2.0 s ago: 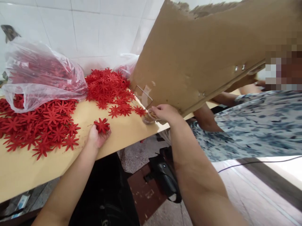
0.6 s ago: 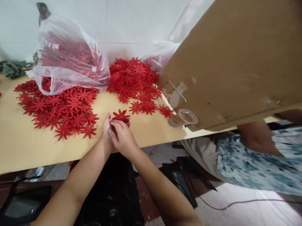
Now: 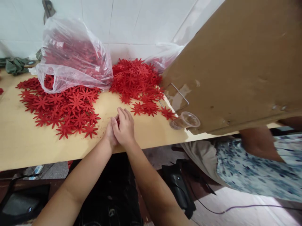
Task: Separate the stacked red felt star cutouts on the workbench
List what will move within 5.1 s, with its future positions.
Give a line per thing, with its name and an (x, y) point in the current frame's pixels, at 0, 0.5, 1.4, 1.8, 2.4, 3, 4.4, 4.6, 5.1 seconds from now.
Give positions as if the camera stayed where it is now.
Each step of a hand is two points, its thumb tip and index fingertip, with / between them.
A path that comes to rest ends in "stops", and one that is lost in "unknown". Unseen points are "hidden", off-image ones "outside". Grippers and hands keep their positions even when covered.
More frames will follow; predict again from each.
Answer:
stack of red felt stars: (130, 123) (135, 128) (135, 123) (135, 124) (132, 122) (124, 118) (128, 120) stops
red felt star cutout: hidden hidden hidden hidden hidden (140, 122) (149, 109) (147, 105) (148, 103)
left hand: (119, 115)/(126, 113) (134, 123)/(129, 116) (135, 123)/(132, 123) (134, 123)/(133, 121) (129, 119)/(127, 119) (121, 116)/(120, 118) (126, 118)/(124, 121) (126, 119)/(125, 121) (128, 119)/(127, 121)
right hand: (114, 117)/(118, 107) (134, 123)/(138, 114) (137, 123)/(138, 124) (134, 124)/(135, 121) (133, 124)/(135, 126) (141, 121)/(140, 129) (149, 102)/(151, 107) (149, 99)/(150, 106) (148, 97)/(149, 102)

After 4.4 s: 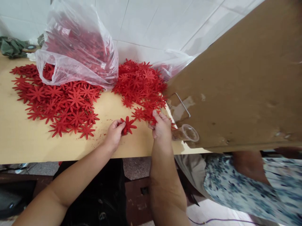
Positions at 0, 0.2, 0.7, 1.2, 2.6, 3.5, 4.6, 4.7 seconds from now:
stack of red felt stars: (128, 125) (128, 125) (130, 126) (130, 127) (127, 125) (135, 126) (133, 122) (132, 122)
red felt star cutout: (151, 116) (149, 111) (150, 109) (148, 108) hidden hidden hidden hidden
left hand: (126, 123)/(124, 125) (126, 123)/(125, 126) (129, 123)/(126, 126) (129, 124)/(126, 126) (127, 123)/(125, 123) (129, 123)/(131, 123) (131, 123)/(129, 126) (132, 123)/(129, 126)
right hand: (153, 109)/(153, 114) (152, 106)/(152, 113) (151, 103)/(152, 109) (149, 104)/(151, 104) (123, 120)/(121, 116) (135, 127)/(134, 127) (135, 124)/(133, 121) (130, 127)/(129, 125)

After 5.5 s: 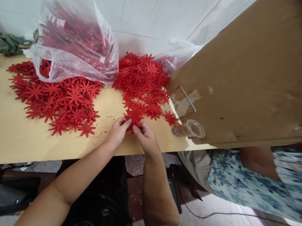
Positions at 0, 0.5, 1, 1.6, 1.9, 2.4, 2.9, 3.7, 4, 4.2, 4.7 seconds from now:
stack of red felt stars: (134, 117) (125, 115) (130, 118) (126, 127) (129, 123) (136, 120) (137, 122) (134, 123) (133, 123) stops
red felt star cutout: hidden (137, 123) (146, 122) (148, 121) (150, 107) (154, 101) (150, 99) hidden hidden hidden hidden
left hand: (133, 120)/(131, 123) (125, 117)/(123, 119) (128, 121)/(126, 117) (126, 118)/(126, 124) (128, 115)/(127, 121) (136, 120)/(129, 120) (138, 121)/(131, 122) (138, 122)/(132, 122) (135, 122)/(131, 122) (133, 123)/(132, 116) (134, 118)/(132, 118)
right hand: (134, 125)/(132, 122) (140, 125)/(139, 130) (148, 122)/(145, 130) (147, 118)/(146, 119) (148, 108)/(150, 109) (152, 100)/(151, 107) (149, 101)/(151, 107) (150, 94)/(154, 101) (147, 99)/(155, 100) (145, 102)/(153, 101) (133, 115)/(138, 114)

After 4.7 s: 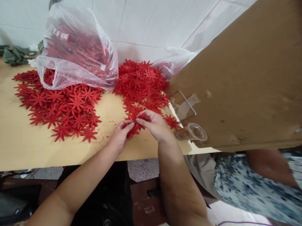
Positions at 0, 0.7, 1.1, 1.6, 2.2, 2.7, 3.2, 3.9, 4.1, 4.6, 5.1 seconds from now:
stack of red felt stars: (134, 127) (144, 136) (154, 135) (154, 135) (148, 127) (138, 117) (141, 119) (142, 115) (144, 113) (154, 114) (159, 116)
left hand: (135, 123)/(133, 122) (140, 130)/(141, 124) (144, 131)/(143, 123) (144, 123)/(144, 120) (144, 116)/(145, 116) (135, 111)/(135, 111) (141, 116)/(142, 114) (139, 114)/(139, 110) (140, 111)/(140, 110) (134, 115)/(135, 113) (218, 146)/(217, 135)
right hand: (134, 120)/(139, 119) (147, 109)/(148, 108) (145, 111)/(146, 110) (159, 106)/(161, 106) (154, 114)/(157, 116) (163, 111)/(166, 116) (146, 107)/(146, 105) (141, 115)/(141, 117) (148, 111)/(149, 117) (157, 110)/(152, 117) (152, 110)/(147, 116)

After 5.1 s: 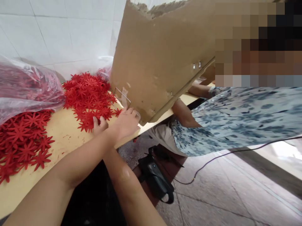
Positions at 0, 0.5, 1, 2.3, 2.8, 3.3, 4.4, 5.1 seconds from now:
stack of red felt stars: (88, 123) (88, 121) (92, 121) (86, 118) (86, 118) (86, 118) (80, 124) (84, 123)
left hand: (140, 126)/(140, 118) (139, 122)/(137, 117) (101, 107)/(99, 106) unknown
right hand: (94, 117)/(95, 122) (91, 116)/(93, 122) (97, 115)/(96, 119) (89, 114)/(92, 116) unknown

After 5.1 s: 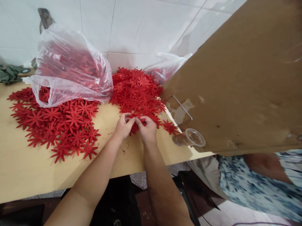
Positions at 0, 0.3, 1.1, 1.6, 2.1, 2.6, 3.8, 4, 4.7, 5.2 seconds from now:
stack of red felt stars: (135, 124) (137, 121) (138, 122) (137, 121) (134, 119) (134, 117) (142, 119) (141, 118) (138, 118) (139, 116)
left hand: (134, 118)/(133, 116) (137, 121)/(134, 116) (138, 123)/(136, 122) (138, 117)/(136, 116) (129, 114)/(128, 116) (131, 113)/(130, 116) (139, 118)/(135, 121) (137, 117)/(134, 120) (138, 115)/(135, 116) (135, 115)/(133, 115)
right hand: (135, 118)/(137, 119) (142, 114)/(139, 120) (141, 114)/(144, 117) (145, 113)/(144, 124) (143, 116)/(142, 123) (143, 111)/(143, 109) (155, 109)/(154, 114) (158, 109)/(153, 114) (140, 116)/(143, 118) (151, 110)/(150, 109)

